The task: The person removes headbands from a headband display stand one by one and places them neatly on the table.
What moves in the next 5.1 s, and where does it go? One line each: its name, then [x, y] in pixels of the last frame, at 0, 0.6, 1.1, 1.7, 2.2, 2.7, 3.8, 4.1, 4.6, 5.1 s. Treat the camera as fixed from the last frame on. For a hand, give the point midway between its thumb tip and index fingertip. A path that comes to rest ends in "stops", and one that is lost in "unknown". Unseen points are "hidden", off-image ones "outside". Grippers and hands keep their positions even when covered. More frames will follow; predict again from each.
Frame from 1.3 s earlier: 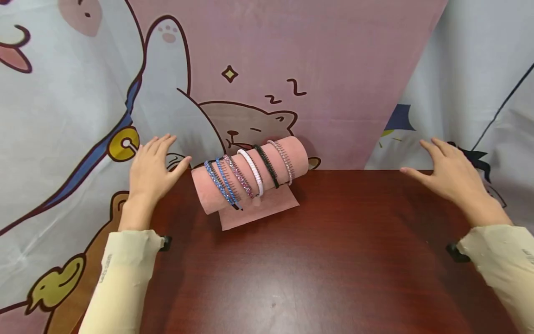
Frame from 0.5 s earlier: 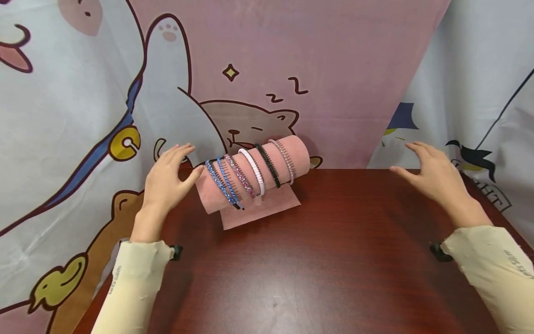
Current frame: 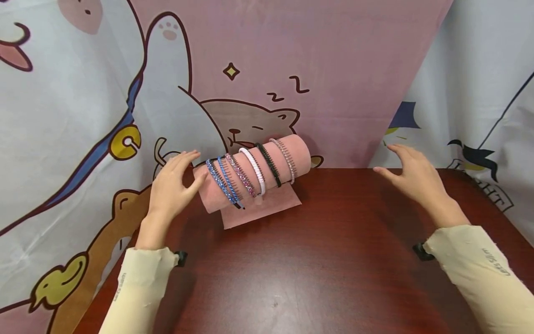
left hand: [207, 163] [208, 170] [207, 172] stops
right hand: [388, 157] [365, 164] [353, 166] [341, 168] [335, 170] [324, 172] [306, 181] [303, 184] [300, 184] [296, 183]

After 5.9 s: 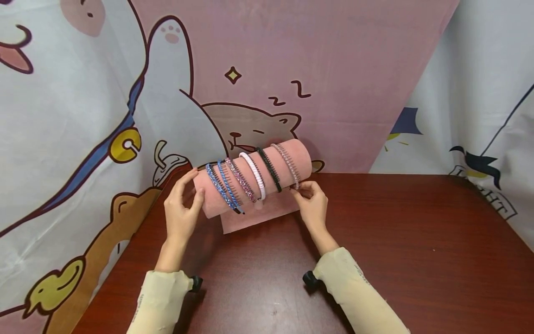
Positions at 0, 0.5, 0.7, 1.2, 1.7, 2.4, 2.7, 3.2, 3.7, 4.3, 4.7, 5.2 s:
pink beaded headband: [288, 159] [288, 159] [288, 159] [298, 150] [301, 146] [315, 132] [320, 135] [332, 142] [343, 142] [351, 141] [353, 144] [347, 150]
right hand: [301, 189] [307, 186] [309, 185] [317, 179] [324, 171] [334, 163] [345, 163] [361, 163] [374, 161] [383, 164] [385, 168] [378, 176]

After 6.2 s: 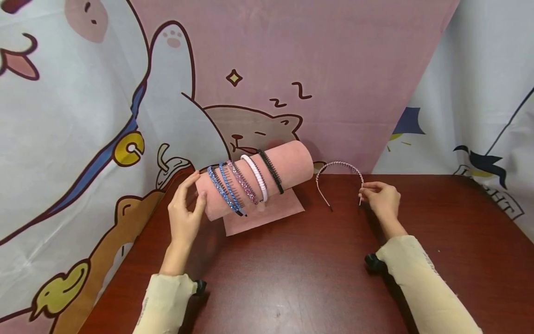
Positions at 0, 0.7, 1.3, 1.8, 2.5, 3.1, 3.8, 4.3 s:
pink beaded headband: [340, 163] [336, 169] [334, 172] stops

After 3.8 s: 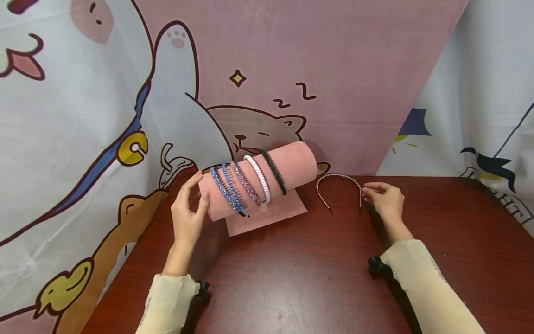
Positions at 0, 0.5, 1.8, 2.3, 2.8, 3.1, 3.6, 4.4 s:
right hand: [372, 186] [367, 187] [342, 187] [326, 189] [313, 189] [305, 190] [296, 191] [290, 190]

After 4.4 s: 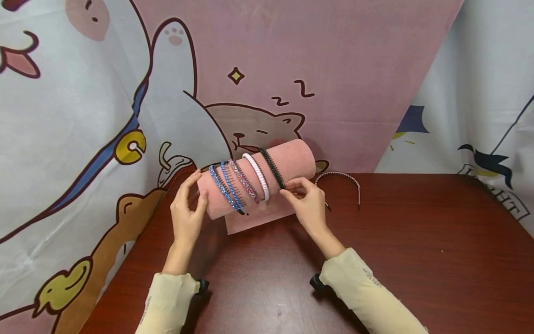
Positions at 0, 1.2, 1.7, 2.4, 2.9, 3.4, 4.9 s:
black toothed headband: [273, 166] [274, 166] [276, 162] [284, 158] [292, 152] [300, 149] [324, 136]
right hand: [289, 188] [291, 189] [294, 188] [303, 182] [313, 176] [320, 173] [349, 162]

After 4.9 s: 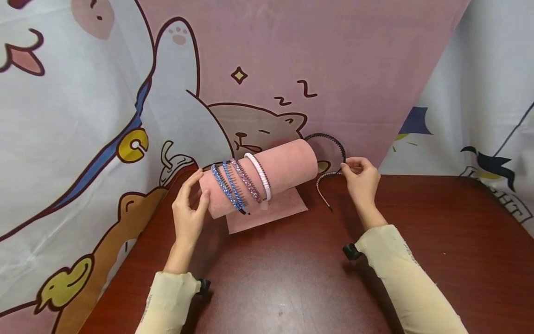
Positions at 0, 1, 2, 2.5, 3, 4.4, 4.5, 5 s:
black toothed headband: [326, 136] [344, 137] [360, 139] [367, 139] [373, 142] [388, 155] [388, 157] [389, 166]
right hand: [351, 162] [374, 166] [390, 168] [398, 169] [405, 171] [420, 179] [420, 181] [422, 188]

